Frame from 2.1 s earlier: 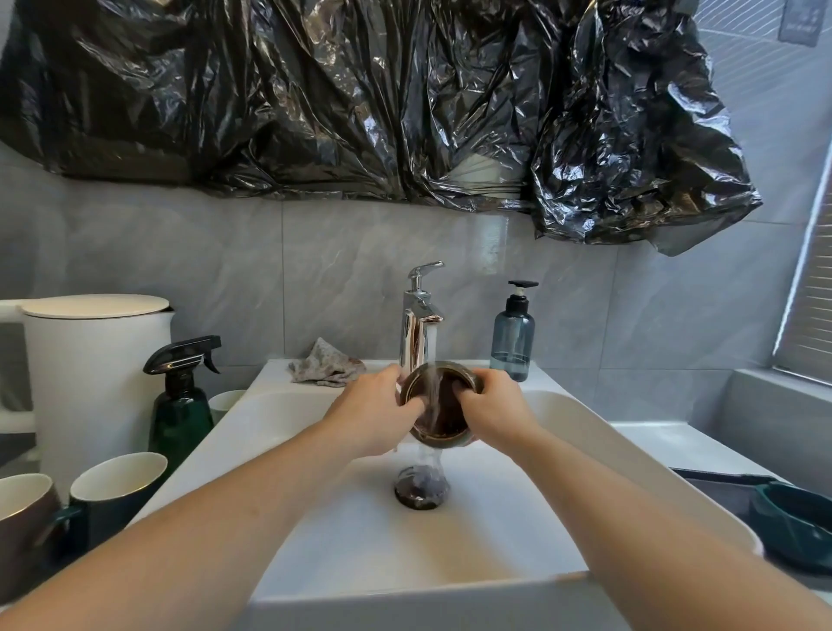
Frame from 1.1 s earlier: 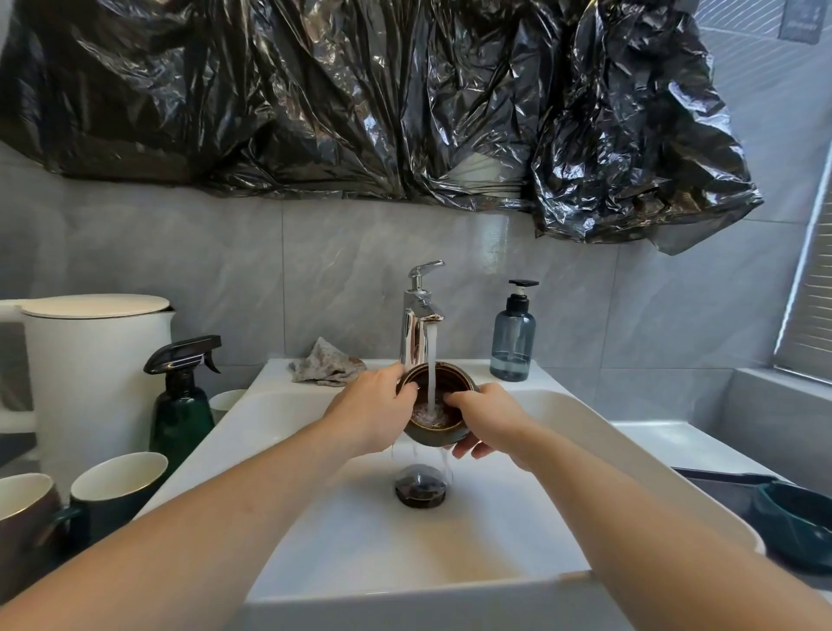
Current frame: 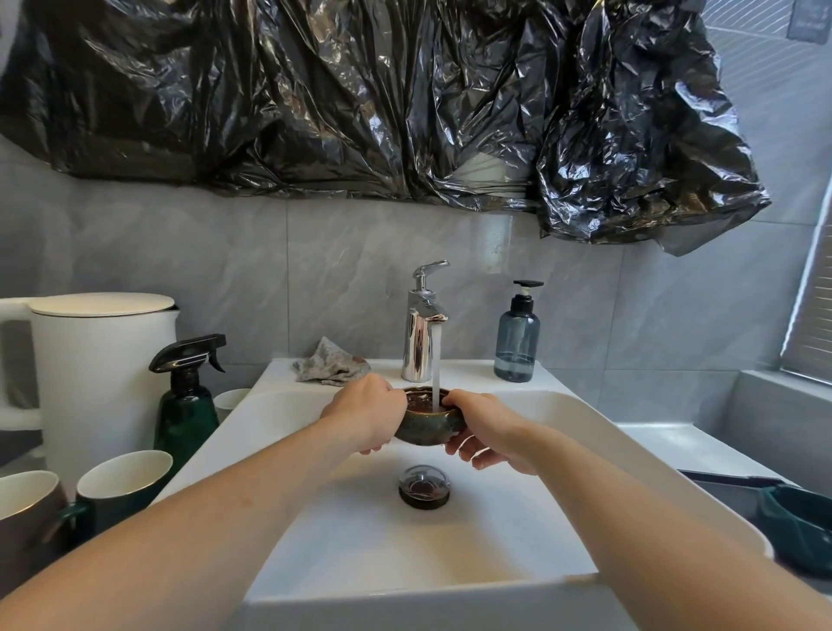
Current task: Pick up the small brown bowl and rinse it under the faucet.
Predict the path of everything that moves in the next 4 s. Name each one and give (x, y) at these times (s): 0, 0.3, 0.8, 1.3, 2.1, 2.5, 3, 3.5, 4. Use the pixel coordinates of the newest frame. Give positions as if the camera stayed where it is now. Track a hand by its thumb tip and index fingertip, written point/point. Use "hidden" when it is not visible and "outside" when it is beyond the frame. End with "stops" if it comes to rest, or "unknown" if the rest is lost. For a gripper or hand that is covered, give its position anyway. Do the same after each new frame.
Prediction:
small brown bowl: (428, 416) (426, 419) (428, 417) (429, 416) (434, 439) (451, 448) (439, 422) (430, 413) (409, 397)
left hand: (389, 398)/(394, 422) (390, 402)/(391, 430) (392, 391)/(396, 414) (399, 377)/(401, 397) (411, 400)/(410, 414) (434, 403)/(428, 422) (436, 386)/(429, 381) (412, 380)/(412, 380) (377, 389)/(375, 396)
right hand: (449, 398)/(441, 433) (451, 403)/(440, 437) (452, 406)/(439, 421) (449, 415)/(443, 406) (462, 443)/(452, 447) (458, 427)/(451, 433) (454, 408)/(457, 407) (438, 413)/(443, 390) (412, 394)/(423, 369)

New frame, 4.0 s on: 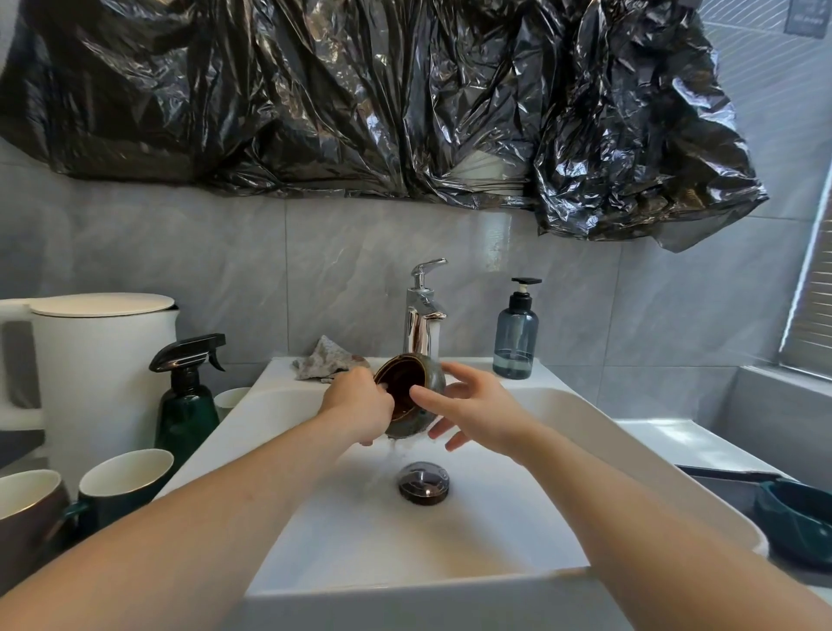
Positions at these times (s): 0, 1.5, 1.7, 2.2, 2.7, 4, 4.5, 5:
small brown bowl: (408, 394) (437, 405) (440, 410) (443, 429) (438, 422) (427, 418) stops
left hand: (376, 387)/(374, 394) (414, 388)/(419, 376) (415, 391)/(424, 373) (435, 394)/(430, 377) (425, 384)/(429, 380) (410, 393)/(413, 395) (416, 407)/(417, 411) (417, 384)/(406, 403)
right hand: (410, 391)/(422, 366) (451, 412)/(455, 397) (455, 410)/(457, 403) (464, 414)/(461, 419) (453, 411)/(452, 414) (439, 409)/(438, 405) (438, 404)/(438, 404) (441, 396)/(443, 400)

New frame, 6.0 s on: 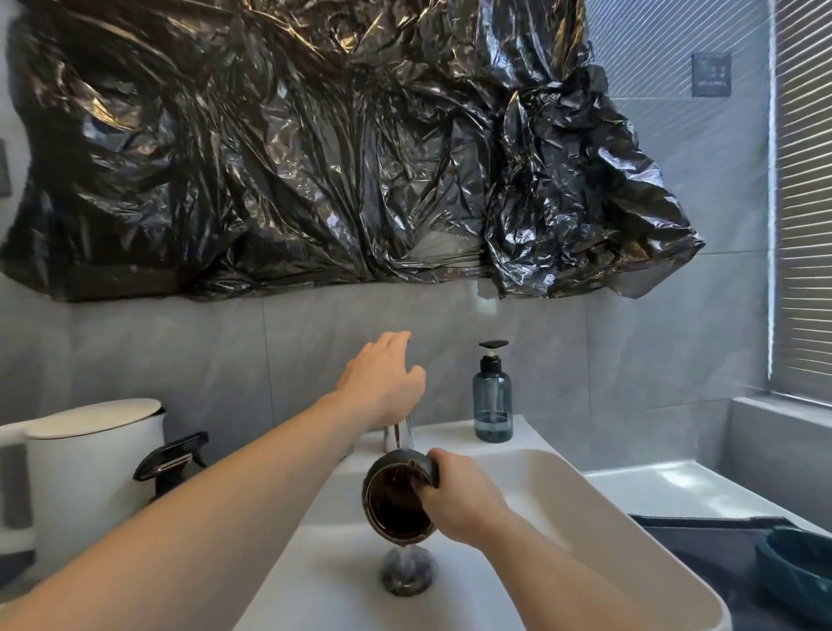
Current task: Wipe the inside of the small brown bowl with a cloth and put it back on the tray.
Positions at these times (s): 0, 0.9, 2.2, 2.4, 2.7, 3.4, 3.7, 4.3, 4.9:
small brown bowl: (400, 496) (402, 499) (397, 480) (400, 481) (398, 491) (386, 505) (364, 533) (327, 530) (327, 539)
gray cloth: (312, 446) (312, 446) (312, 446) (312, 446) (312, 446) (312, 446) (312, 446) (312, 446) (355, 460)
left hand: (411, 362)/(407, 331) (377, 503)/(375, 495) (374, 489)/(378, 446) (376, 488)/(381, 446) (379, 498)/(385, 460) (352, 496)/(357, 492) (342, 494)/(335, 506) (312, 492)/(307, 492) (311, 504)/(301, 515)
right hand: (420, 479)/(420, 478) (420, 491)/(413, 494) (405, 493)/(398, 465) (406, 491)/(401, 467) (402, 504)/(399, 473) (388, 512)/(388, 492) (379, 508)/(387, 485) (310, 433)/(323, 420) (364, 462)/(369, 451)

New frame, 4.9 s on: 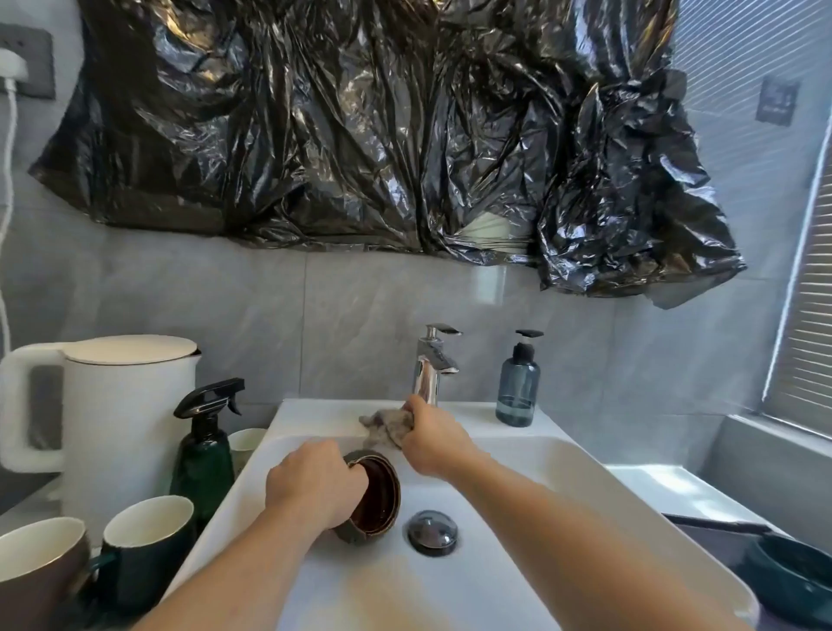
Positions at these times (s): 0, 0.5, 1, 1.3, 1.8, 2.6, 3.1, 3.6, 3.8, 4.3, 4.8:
small brown bowl: (365, 496) (408, 428) (403, 440) (411, 444) (422, 442) (423, 442) (424, 445) (420, 435) (421, 434) (433, 437) (426, 436)
gray cloth: (390, 425) (463, 444) (476, 460) (471, 456) (453, 424) (439, 423) (425, 442) (418, 453) (419, 452) (425, 444) (431, 461)
left hand: (352, 461)/(339, 470) (397, 408)/(394, 419) (397, 414)/(387, 425) (406, 393)/(388, 425) (413, 394)/(401, 424) (406, 403)/(420, 417) (408, 404)/(419, 418) (401, 396)/(411, 414) (405, 395)/(413, 407) (408, 397)/(422, 412) (407, 396)/(418, 412)
right hand: (403, 428)/(405, 418) (487, 448)/(476, 451) (489, 443)/(488, 455) (489, 439)/(487, 450) (457, 435)/(456, 405) (439, 450)/(401, 434) (439, 441)/(420, 427) (431, 459)/(409, 475) (420, 470)/(414, 470) (422, 479)/(399, 419) (406, 473)/(413, 466)

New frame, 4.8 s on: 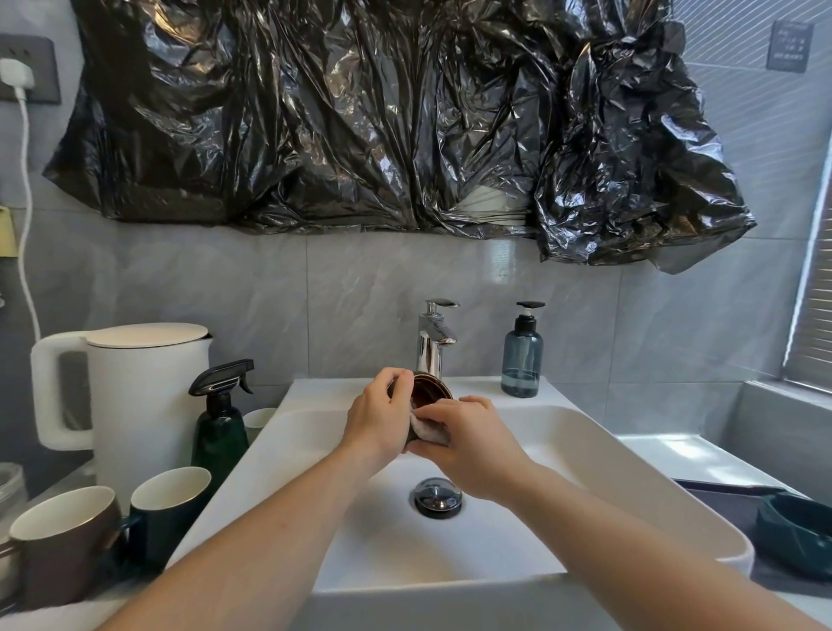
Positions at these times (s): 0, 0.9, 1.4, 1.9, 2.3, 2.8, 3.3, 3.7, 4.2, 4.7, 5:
small brown bowl: (424, 406) (427, 397) (428, 402) (435, 406) (424, 406) (433, 407) (405, 385) (417, 378) (416, 412) (429, 421) (413, 414)
gray cloth: (428, 428) (424, 418) (431, 408) (435, 409) (422, 414) (433, 403) (457, 372) (450, 386) (449, 390) (463, 386) (438, 395)
left hand: (404, 367)/(417, 383) (402, 363)/(418, 377) (408, 361)/(421, 368) (420, 366)/(435, 376) (406, 365)/(418, 378) (415, 366)/(426, 375) (370, 357)/(385, 370) (400, 382)/(405, 365) (403, 395)/(407, 373) (407, 408)/(419, 379) (397, 398)/(401, 372)
right hand: (404, 439)/(411, 433) (405, 431)/(403, 424) (431, 405)/(425, 419) (439, 404)/(418, 404) (430, 414)/(413, 425) (443, 406)/(414, 406) (479, 373)/(462, 359) (457, 372)/(446, 357) (456, 375)/(451, 363) (467, 369)/(468, 369) (433, 390)/(431, 369)

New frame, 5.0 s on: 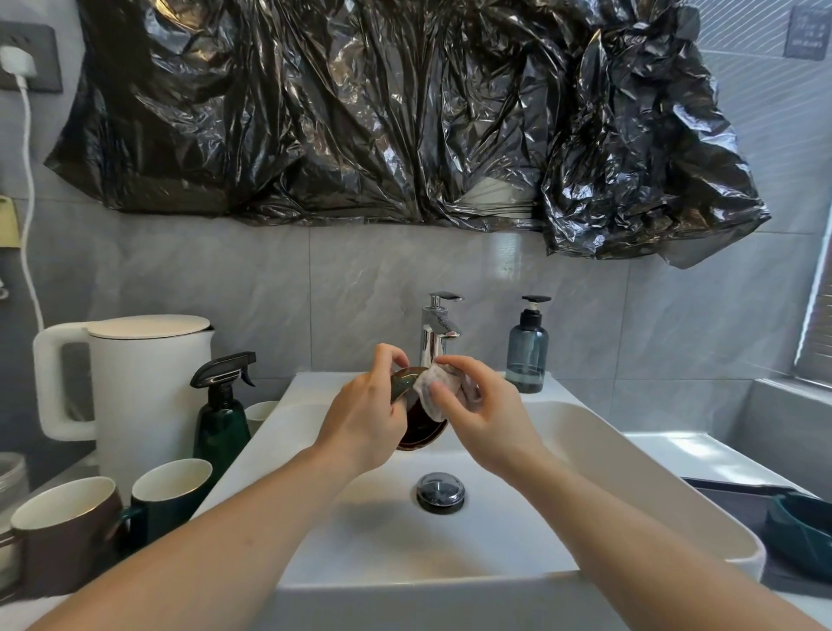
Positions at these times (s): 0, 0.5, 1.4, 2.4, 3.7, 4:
gray cloth: (441, 389) (453, 390) (454, 404) (461, 399) (457, 399) (451, 424)
left hand: (400, 391)/(403, 366) (396, 381)/(399, 357) (398, 385)/(402, 365) (406, 386)/(411, 380) (404, 392)/(425, 374) (386, 378)/(403, 355)
right hand: (436, 384)/(434, 362) (445, 389)/(436, 369) (445, 392)/(439, 378) (451, 392)/(443, 380) (449, 380)/(428, 378) (453, 372)/(432, 382)

